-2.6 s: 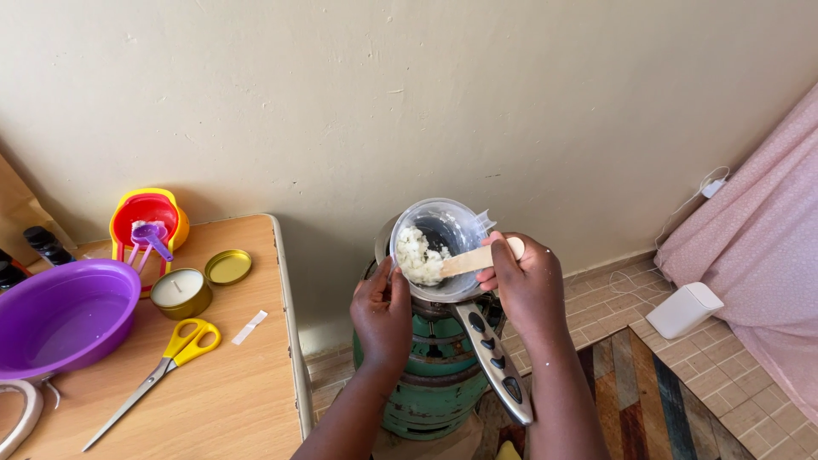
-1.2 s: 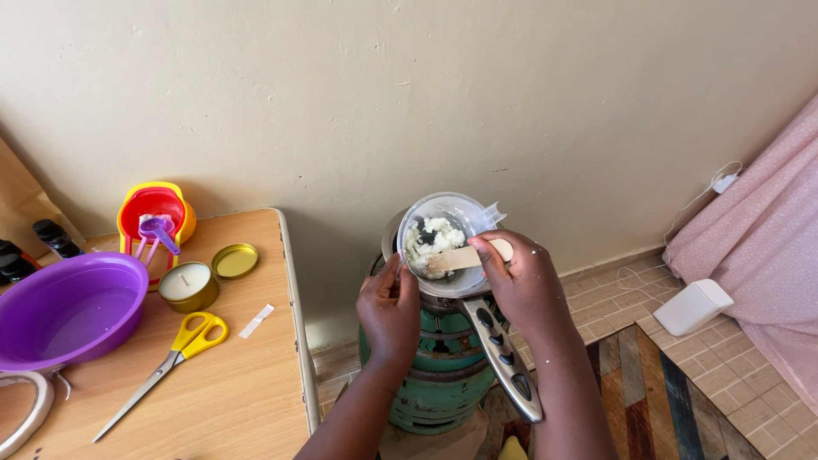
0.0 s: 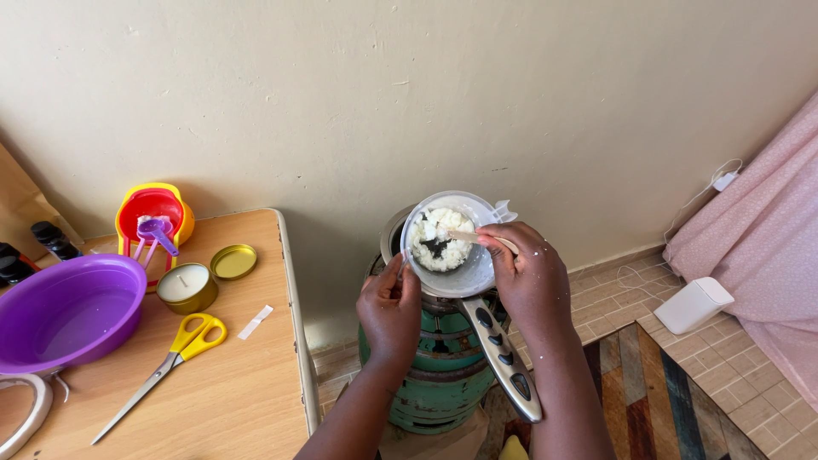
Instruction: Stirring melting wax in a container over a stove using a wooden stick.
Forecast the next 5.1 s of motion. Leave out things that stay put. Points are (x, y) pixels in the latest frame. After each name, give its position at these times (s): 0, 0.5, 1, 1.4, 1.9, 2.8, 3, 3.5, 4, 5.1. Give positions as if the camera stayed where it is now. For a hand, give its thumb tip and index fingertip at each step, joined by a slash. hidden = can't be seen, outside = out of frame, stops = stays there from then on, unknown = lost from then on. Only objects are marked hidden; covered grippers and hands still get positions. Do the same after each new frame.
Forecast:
flat wooden stirring stick: (481, 239) (489, 236) (473, 258) (479, 249) (483, 240) (472, 252) (472, 256) (484, 244) (478, 237) (464, 254)
right hand: (483, 235)/(479, 232) (502, 229)/(492, 224) (481, 247)/(469, 244) (486, 245)/(473, 242) (486, 237)/(474, 235) (495, 240)/(477, 239) (487, 243)/(470, 242) (489, 245)/(469, 246) (484, 240)/(467, 244) (480, 242)/(464, 240)

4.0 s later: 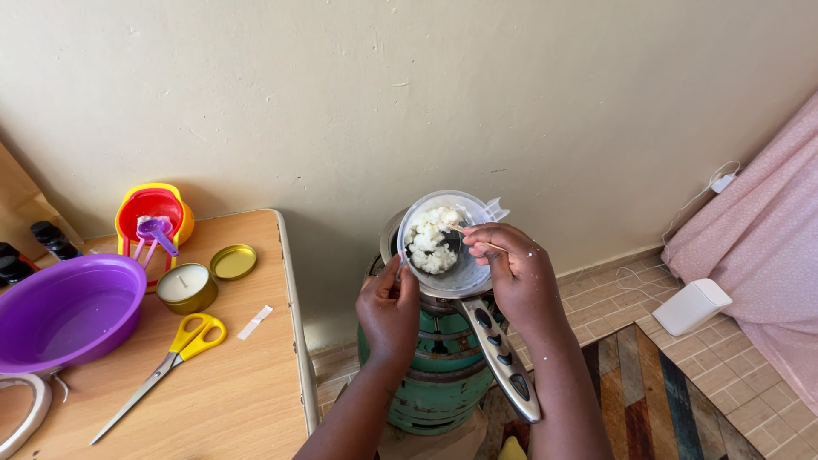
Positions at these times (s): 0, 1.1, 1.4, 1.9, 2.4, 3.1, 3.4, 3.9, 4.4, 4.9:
flat wooden stirring stick: (477, 238) (463, 254) (464, 257) (478, 245) (478, 241) (482, 237) (483, 238) (466, 248) (468, 255) (476, 251)
right hand: (483, 240)/(466, 244) (480, 243)/(463, 240) (478, 247)/(462, 244) (485, 248)/(466, 245) (484, 240)/(467, 243) (493, 235)/(477, 238) (498, 233)/(483, 233) (489, 242)/(477, 233) (486, 249)/(471, 243) (494, 250)/(474, 250)

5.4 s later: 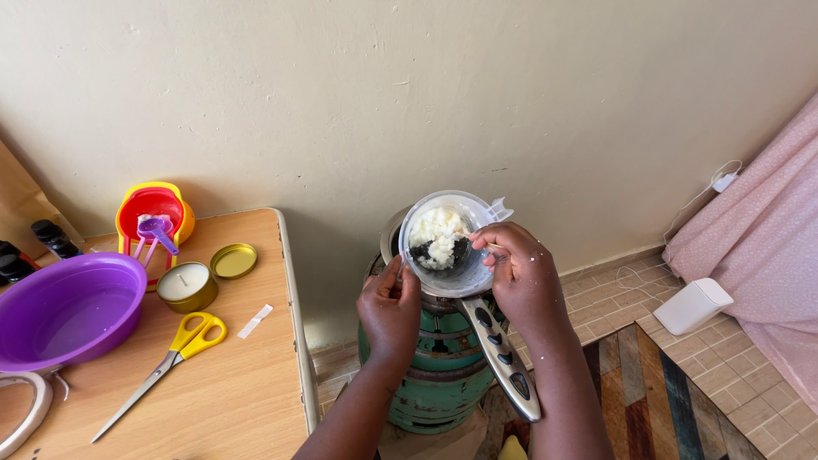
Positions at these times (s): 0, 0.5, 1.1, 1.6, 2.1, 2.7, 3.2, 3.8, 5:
flat wooden stirring stick: (483, 241) (486, 235) (476, 236) (471, 245) (475, 244) (487, 238) (478, 234) (469, 255) (476, 242)
right hand: (497, 242)/(476, 248) (504, 238)/(489, 244) (497, 235)/(485, 230) (492, 241)/(474, 232) (493, 244)/(471, 237) (497, 237)/(476, 236) (504, 231)/(485, 222) (484, 249)/(467, 249) (490, 245)/(467, 246)

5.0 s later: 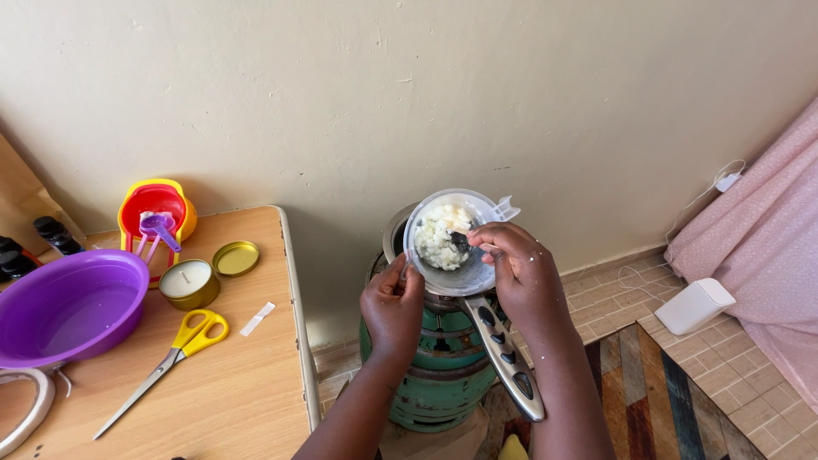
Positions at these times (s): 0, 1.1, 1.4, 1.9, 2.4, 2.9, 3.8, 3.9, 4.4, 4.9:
flat wooden stirring stick: (479, 240) (494, 235) (493, 226) (488, 230) (465, 239) (492, 241) (482, 245) (482, 246) (474, 250) (486, 232)
right hand: (494, 243)/(470, 244) (519, 228)/(505, 221) (528, 225)/(526, 217) (500, 224)/(486, 224) (477, 235)/(465, 227) (516, 224)/(496, 228) (481, 240)/(481, 242) (480, 241)/(479, 241) (470, 255)/(463, 245) (488, 237)/(483, 228)

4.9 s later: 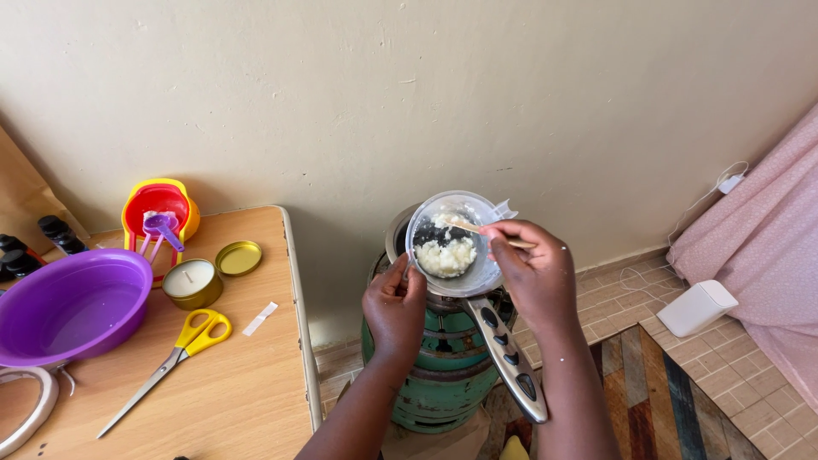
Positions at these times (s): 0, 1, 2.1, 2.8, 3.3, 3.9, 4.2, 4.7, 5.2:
flat wooden stirring stick: (489, 234) (474, 253) (503, 254) (478, 236) (484, 241) (484, 257) (488, 251) (501, 237) (497, 231)
right hand: (492, 238)/(487, 230) (474, 244)/(469, 242) (519, 243)/(516, 242) (484, 240)/(476, 236) (484, 237)/(476, 238) (513, 239)/(493, 243) (525, 236)/(503, 236) (534, 222)/(515, 220) (504, 231)/(498, 224)

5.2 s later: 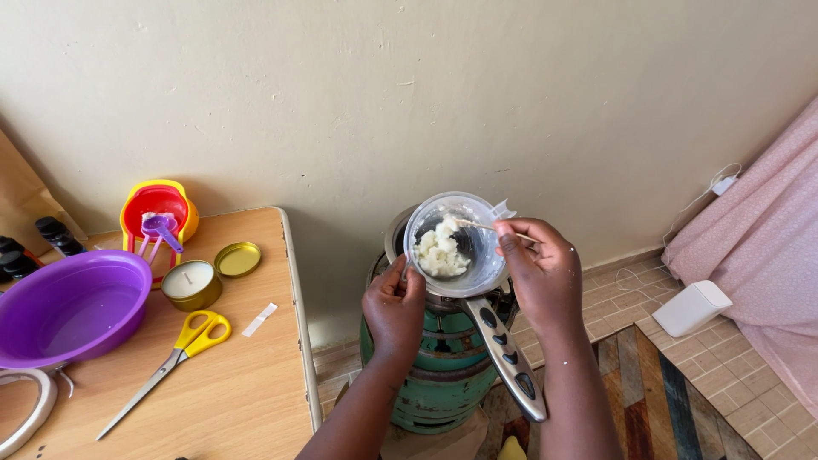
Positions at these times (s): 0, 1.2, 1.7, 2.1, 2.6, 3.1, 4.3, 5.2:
flat wooden stirring stick: (496, 231) (484, 236) (481, 254) (483, 248) (485, 235) (473, 241) (490, 238) (470, 255)
right hand: (503, 231)/(497, 224) (483, 237)/(467, 235) (498, 236)/(482, 243) (504, 238)/(488, 235) (509, 229)/(496, 224) (505, 226)/(483, 217) (489, 233)/(474, 235) (484, 245)/(468, 245)

